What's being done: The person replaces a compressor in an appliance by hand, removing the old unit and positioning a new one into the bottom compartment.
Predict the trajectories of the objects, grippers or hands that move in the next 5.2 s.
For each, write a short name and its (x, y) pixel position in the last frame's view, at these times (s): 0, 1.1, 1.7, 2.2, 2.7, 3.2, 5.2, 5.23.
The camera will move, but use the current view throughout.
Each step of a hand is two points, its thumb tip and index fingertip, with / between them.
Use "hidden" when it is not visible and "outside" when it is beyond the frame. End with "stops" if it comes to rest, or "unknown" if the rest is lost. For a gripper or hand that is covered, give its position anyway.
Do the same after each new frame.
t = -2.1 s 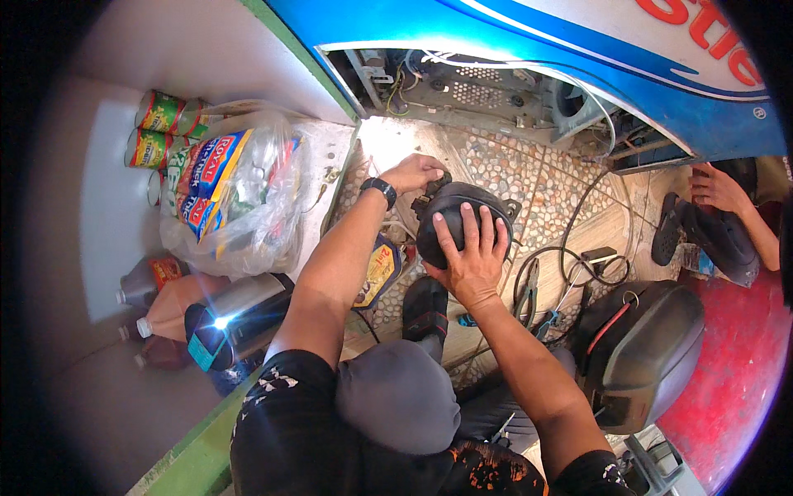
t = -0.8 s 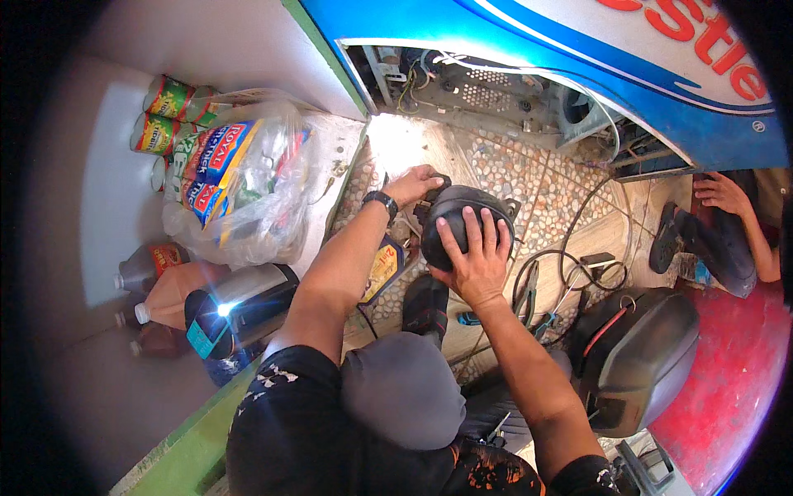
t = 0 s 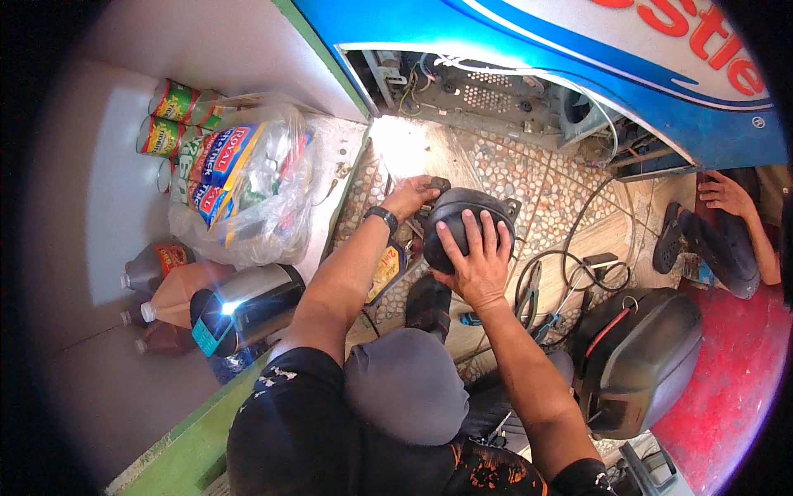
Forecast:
left hand: (441, 191)/(440, 184) (440, 191)/(445, 187) (443, 182)/(450, 182) (441, 183)/(447, 183) (438, 190)/(441, 184) (450, 173)/(445, 176) (443, 99)/(441, 93) (441, 99)/(439, 92)
right hand: (440, 273)/(439, 225) (439, 267)/(440, 226) (442, 268)/(440, 225) (438, 267)/(441, 224) (437, 266)/(441, 223) (445, 251)/(453, 197) (520, 109)/(523, 111) (519, 108)/(522, 111)

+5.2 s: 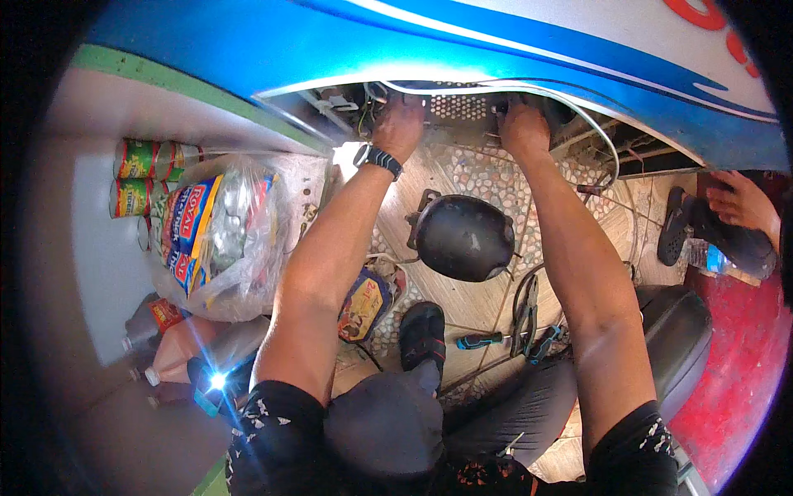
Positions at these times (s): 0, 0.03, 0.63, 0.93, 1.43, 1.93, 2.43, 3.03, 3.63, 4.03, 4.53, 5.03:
black compressor: (463, 237) (463, 237) (464, 226) (457, 224) (467, 212) (463, 208) (467, 204) (461, 200) (459, 200) (464, 200) (474, 207) (469, 198)
left hand: (417, 110)/(414, 102) (415, 110)/(412, 102) (507, 272)/(513, 215) (502, 263)/(503, 208) (514, 246)/(511, 194) (511, 237)/(507, 185) (516, 230)/(511, 174) (515, 229)/(509, 174) (516, 228)/(512, 176) (524, 225)/(515, 174) (501, 161)/(502, 141) (398, 242)/(398, 228)
right hand: (505, 109)/(509, 110) (504, 109)/(508, 111) (494, 110)/(513, 93) (488, 103)/(500, 97) (507, 90)/(510, 86) (555, 245)/(556, 225) (493, 269)/(494, 256) (490, 265)/(494, 249) (499, 255)/(489, 251) (499, 258)/(491, 253) (470, 243)/(521, 183) (466, 242)/(505, 172)

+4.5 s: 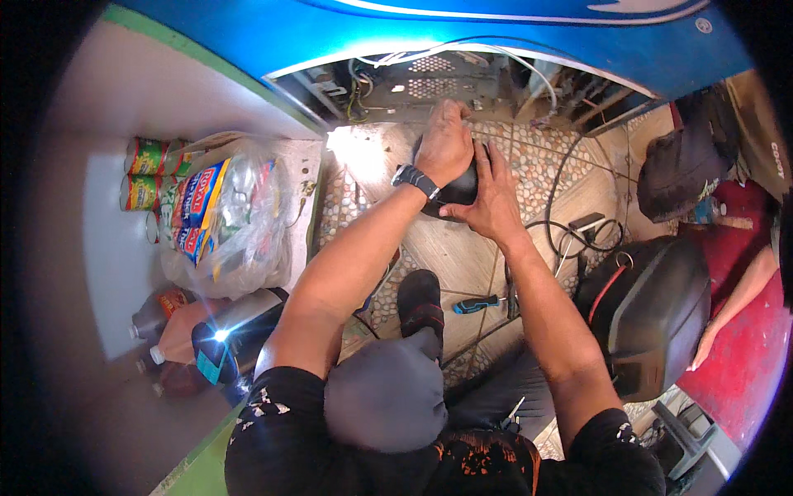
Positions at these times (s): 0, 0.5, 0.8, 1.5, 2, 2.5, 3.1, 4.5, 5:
black compressor: (451, 177) (441, 170) (439, 170) (436, 168) (440, 167) stops
left hand: (465, 126)/(464, 109) (382, 209)/(383, 199) (426, 263)/(431, 250) (413, 224)/(417, 220) (399, 208)/(405, 204) (405, 211)/(409, 203) (407, 214)/(409, 204) (406, 202)/(410, 195) (407, 200)/(410, 191)
right hand: (447, 202)/(485, 142) (444, 203)/(471, 135) (444, 204)/(469, 135) (442, 198)/(464, 128) unknown

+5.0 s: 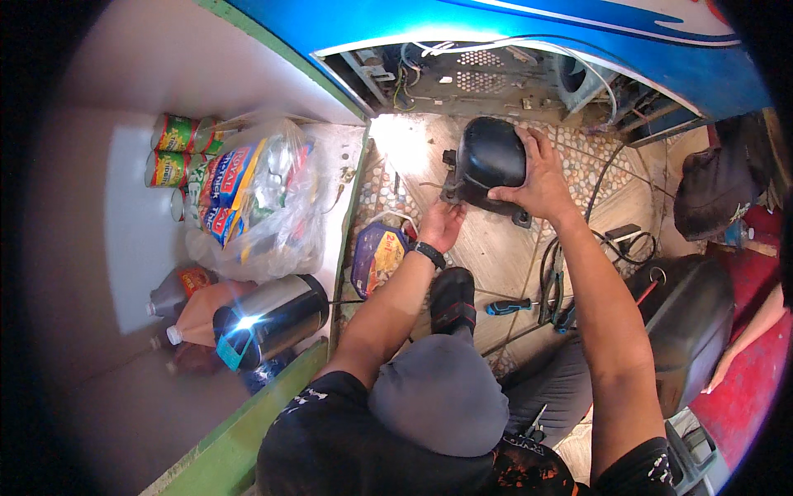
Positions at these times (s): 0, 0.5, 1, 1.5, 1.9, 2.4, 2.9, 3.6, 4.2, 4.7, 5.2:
black compressor: (492, 161) (493, 163) (491, 163) (491, 163) (492, 161) (492, 158) (491, 160) (485, 174) (492, 185) (493, 182) (498, 178)
left hand: (450, 194)/(453, 186) (452, 223)/(454, 219) (449, 209)/(435, 190) (448, 204)/(451, 191) (446, 200)/(447, 191) (442, 191)/(446, 191) (444, 188)/(447, 186) (442, 202)/(438, 188) (440, 207)/(432, 211) (427, 211)/(424, 215) (433, 215)/(429, 213)
right hand: (498, 194)/(522, 127) (496, 200)/(521, 131) (497, 195)/(520, 128) (496, 196)/(520, 129) (498, 195)/(522, 128) (496, 191)/(521, 126) (497, 195)/(520, 129) (490, 216)/(513, 149) (496, 231)/(546, 186) (518, 223)/(539, 166) (529, 214)/(546, 169)

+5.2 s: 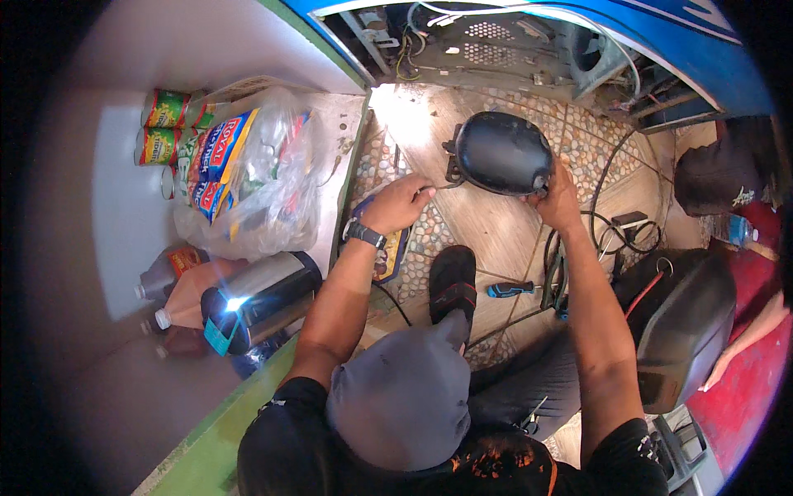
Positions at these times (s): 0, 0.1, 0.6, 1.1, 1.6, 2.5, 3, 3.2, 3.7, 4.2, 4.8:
long-nose pliers: (555, 273) (555, 273) (555, 273) (597, 283) (521, 288) (476, 255) (483, 251) (481, 244) (487, 230) (499, 240) (512, 279)
left hand: (432, 191)/(427, 189) (429, 193)/(423, 190) (433, 190)/(427, 187) (444, 185)/(438, 186) (463, 240)/(456, 233) (472, 222)/(465, 218) (475, 215)/(470, 214) (468, 213)/(463, 215) (458, 211)/(448, 219) (471, 207)/(456, 211) (417, 182)/(412, 179)
right hand: (531, 194)/(550, 148) (530, 200)/(556, 163) (523, 282)/(535, 258) (540, 291)/(559, 270) (485, 302)/(486, 281) (453, 269)/(452, 243) (456, 262)/(462, 233) (452, 257)/(466, 235) (450, 255)/(453, 234) (456, 258)/(451, 237) (471, 291)/(468, 269)

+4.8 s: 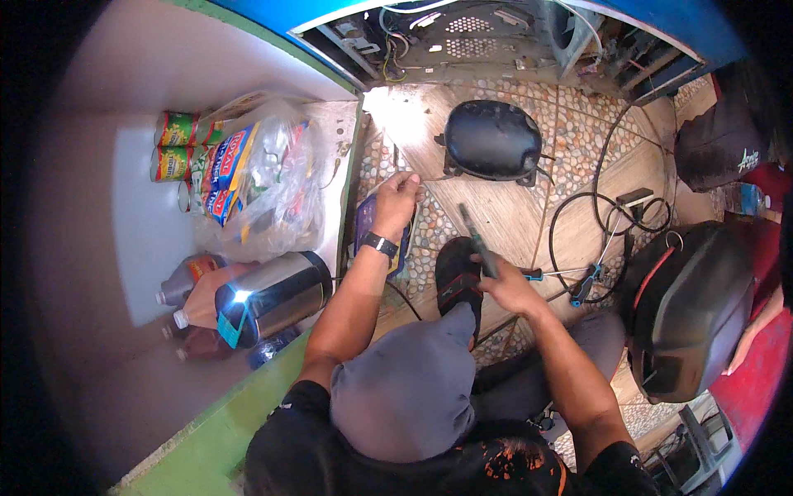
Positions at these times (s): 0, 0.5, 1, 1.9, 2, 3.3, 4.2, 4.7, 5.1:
long-nose pliers: (478, 243) (432, 221) (426, 221) (422, 228) (423, 228) (496, 250) (534, 233) stops
left hand: (417, 176)/(415, 175) (420, 181)/(420, 178) (424, 182)/(427, 181) (420, 183)/(423, 182) (420, 183)/(423, 182) (432, 180)/(429, 180) (432, 180)/(436, 181) (437, 178)/(438, 178) (431, 177)/(436, 177)
right hand: (478, 281)/(475, 259) (425, 253)/(433, 230) (419, 256)/(423, 236) (409, 265)/(408, 242) (409, 264)/(408, 240) (495, 293)/(489, 263) (535, 265)/(541, 241) stops

